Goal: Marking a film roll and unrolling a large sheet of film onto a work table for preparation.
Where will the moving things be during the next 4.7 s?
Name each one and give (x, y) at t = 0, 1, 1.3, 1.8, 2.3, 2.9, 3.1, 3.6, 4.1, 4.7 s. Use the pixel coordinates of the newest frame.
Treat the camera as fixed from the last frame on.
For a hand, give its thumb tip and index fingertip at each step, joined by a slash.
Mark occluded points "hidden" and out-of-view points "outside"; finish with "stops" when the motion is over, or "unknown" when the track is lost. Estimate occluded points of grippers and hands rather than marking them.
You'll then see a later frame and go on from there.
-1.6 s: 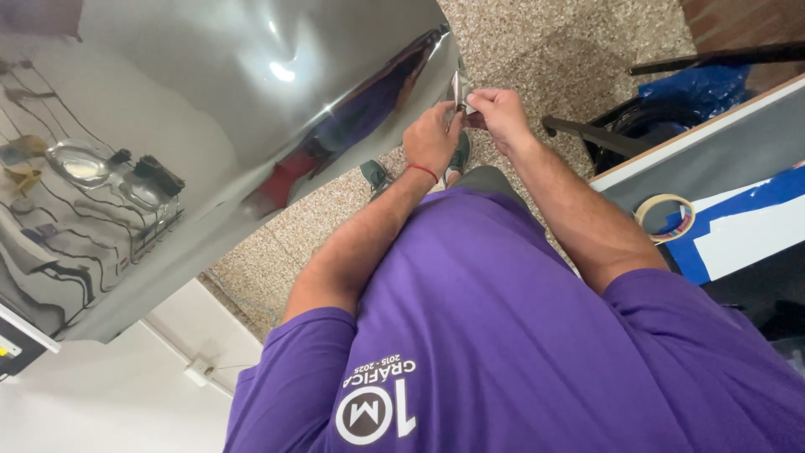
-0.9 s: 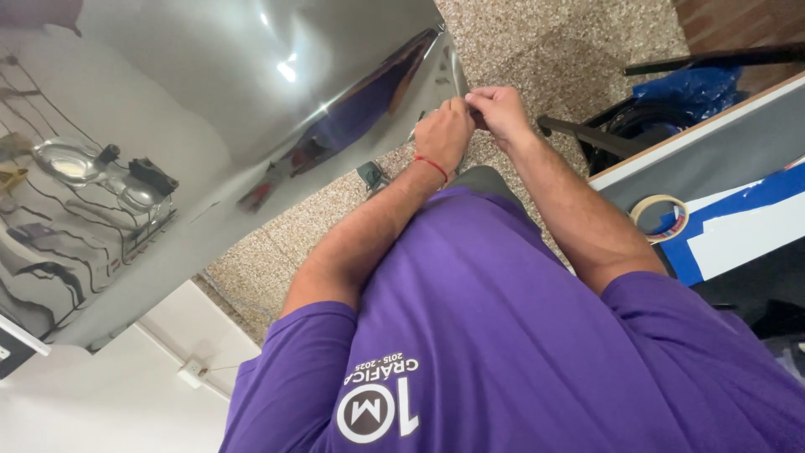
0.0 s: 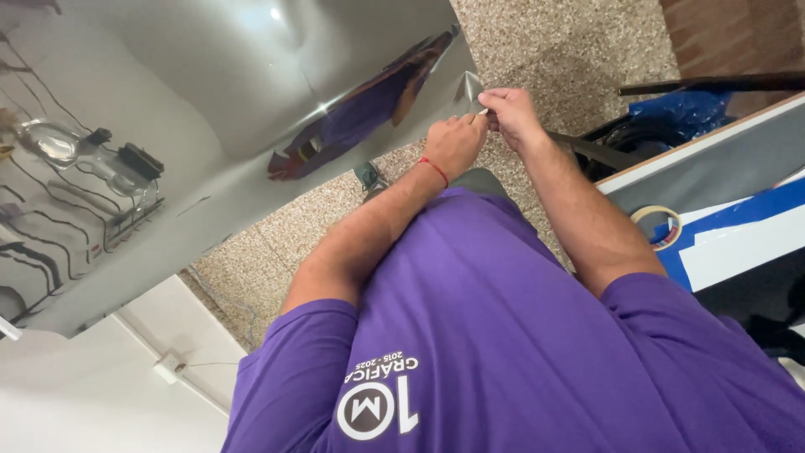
large glossy dark film sheet: (214, 120) (165, 119) stops
small film scrap: (482, 112) (422, 181) (376, 207) (309, 308) (284, 349) (269, 367) (264, 373) (253, 386) hidden hidden
left hand: (483, 131)/(476, 129) (422, 190)/(423, 179) (376, 220)/(371, 200) (302, 320)/(291, 313) (272, 370)/(271, 373) (283, 381)/(280, 380) (278, 377)/(270, 375) (247, 383)/(252, 383) (202, 376)/(207, 373) (116, 403)/(102, 397)
right hand: (479, 97)/(478, 96) (431, 175)/(425, 163) (384, 201)/(382, 191) (316, 296)/(313, 289) (297, 333)/(296, 332) (293, 365)/(296, 351) (279, 350)/(288, 347) (253, 393)/(263, 387) (201, 383)/(212, 373) (102, 376)/(109, 368)

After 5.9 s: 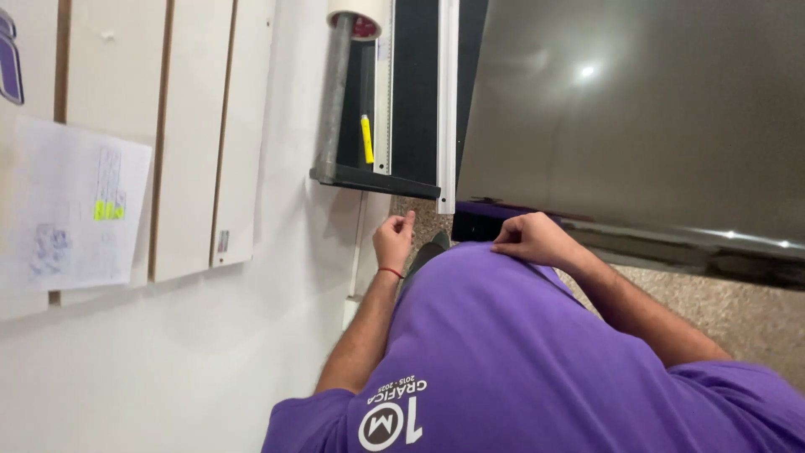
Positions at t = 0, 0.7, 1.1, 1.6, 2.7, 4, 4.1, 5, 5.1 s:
left hand: (412, 214)/(410, 225) (493, 279)/(475, 273) (599, 363)/(593, 360) outside outside outside outside outside outside
right hand: (491, 253)/(497, 248) (523, 357)/(519, 364) (513, 445)/(512, 444) outside outside outside outside outside outside

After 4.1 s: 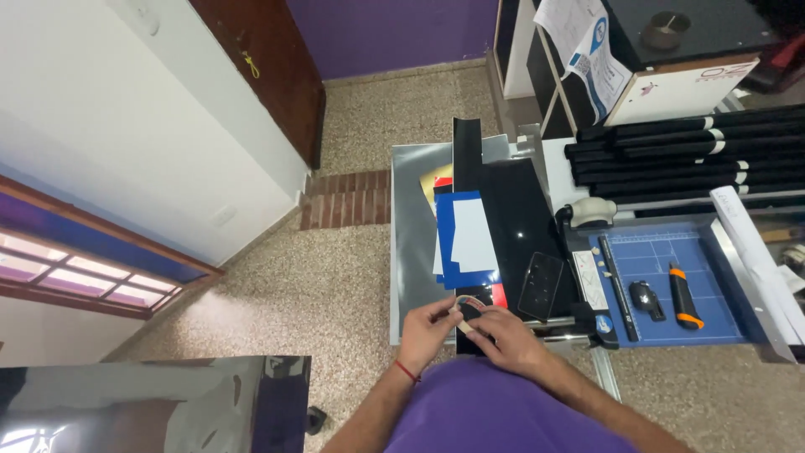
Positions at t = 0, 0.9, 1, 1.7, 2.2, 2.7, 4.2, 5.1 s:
masking tape roll: (469, 313) (472, 322) (475, 325) (493, 313) (477, 315) (482, 319) (488, 301) (482, 293)
masking tape piece: hidden hidden hidden (445, 271) (445, 277) (465, 277) (424, 266) (385, 252)
masking tape piece: hidden hidden hidden hidden hidden hidden (448, 295) (412, 256)
left hand: (462, 313)/(456, 297) (473, 319)/(464, 305) (476, 323)/(469, 301) (461, 314)/(442, 283) (464, 322)/(444, 276) (471, 329)/(465, 281) (469, 303)/(417, 266) (444, 276)/(380, 254)
right hand: (468, 333)/(468, 331) (473, 324)/(469, 321) (472, 328)/(469, 324) (476, 331)/(477, 326) (473, 338)/(469, 297) (470, 335)/(471, 334) (478, 316)/(474, 292) (469, 312)/(465, 304)

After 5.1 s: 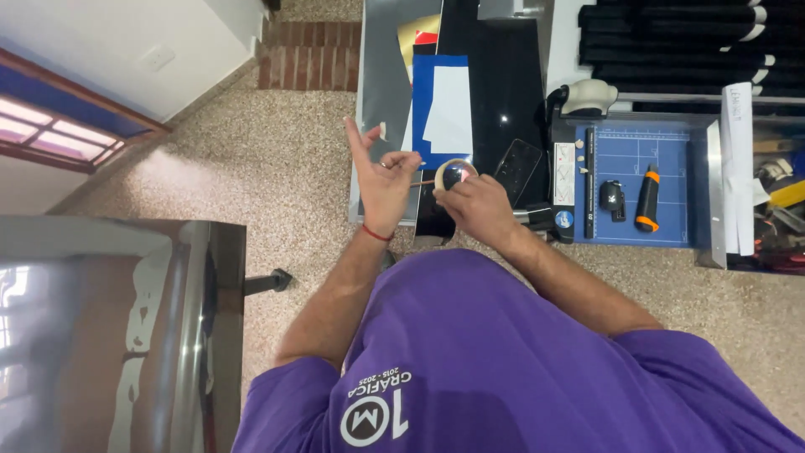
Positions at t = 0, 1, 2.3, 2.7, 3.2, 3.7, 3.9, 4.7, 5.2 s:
masking tape roll: (455, 180) (432, 253) hidden hidden hidden hidden hidden hidden hidden
masking tape piece: (348, 121) (227, 393) outside outside outside outside outside outside outside
masking tape piece: (381, 130) (241, 387) outside outside outside outside outside outside outside
masking tape piece: hidden (324, 359) outside outside outside outside hidden hidden hidden
left hand: (416, 157)/(343, 124) (315, 381)/(228, 389) outside outside outside outside outside outside outside
right hand: (438, 199)/(435, 191) (332, 359)/(330, 348) outside outside outside outside outside outside outside

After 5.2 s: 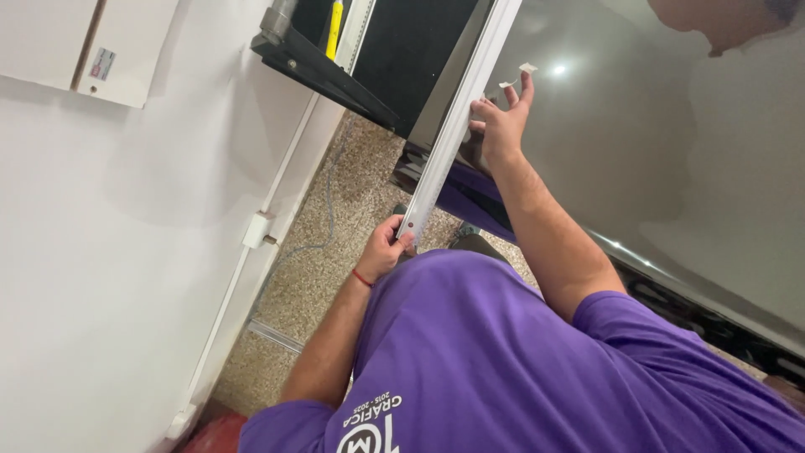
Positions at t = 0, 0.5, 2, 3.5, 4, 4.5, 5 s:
large glossy dark film sheet: (642, 151) (642, 151) (642, 151) (619, 183) (597, 171) (588, 164) (590, 168)
long aluminum straightedge: (460, 113) (461, 114) (441, 136) (438, 146) (443, 142) stops
masking tape piece: (527, 68) (526, 70) (485, 129) (495, 147) (399, 156) (386, 162) (385, 165)
masking tape piece: (507, 84) (507, 89) (472, 166) (488, 179) (398, 171) (389, 176) (388, 178)
left hand: (414, 234)/(416, 227) (412, 227)/(414, 217) (417, 194)/(406, 188) (416, 192)/(410, 199) (414, 202)/(413, 200) stops
right hand: (476, 104)/(525, 71) (477, 106)/(525, 73) (468, 176)/(488, 134) (482, 192)/(497, 151) (427, 182)/(401, 169) (430, 178)/(390, 173) (422, 177)/(389, 174)

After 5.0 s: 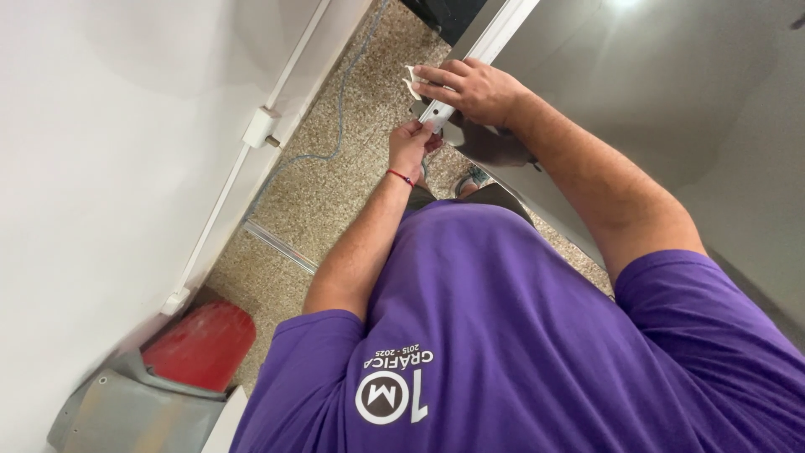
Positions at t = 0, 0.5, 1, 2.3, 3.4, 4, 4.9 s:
large glossy dark film sheet: (654, 120) (654, 123) (658, 131) (713, 130) (789, 61) stops
long aluminum straightedge: (488, 48) (486, 49) (469, 62) outside outside stops
masking tape piece: (411, 72) (409, 72) hidden (649, 89) (613, 326) outside outside
masking tape piece: (411, 89) (409, 90) hidden (617, 114) (591, 323) outside hidden
left hand: (432, 121)/(435, 123) (428, 119)/(432, 124) (426, 119)/(431, 125) (412, 106)/(413, 120) (535, 244)/(536, 232) outside outside
right hand: (452, 95)/(414, 84) (444, 95)/(411, 85) (489, 71)/(515, 10) (608, 109)/(656, 96) (604, 325)/(611, 327) outside (767, 452)/(766, 445)

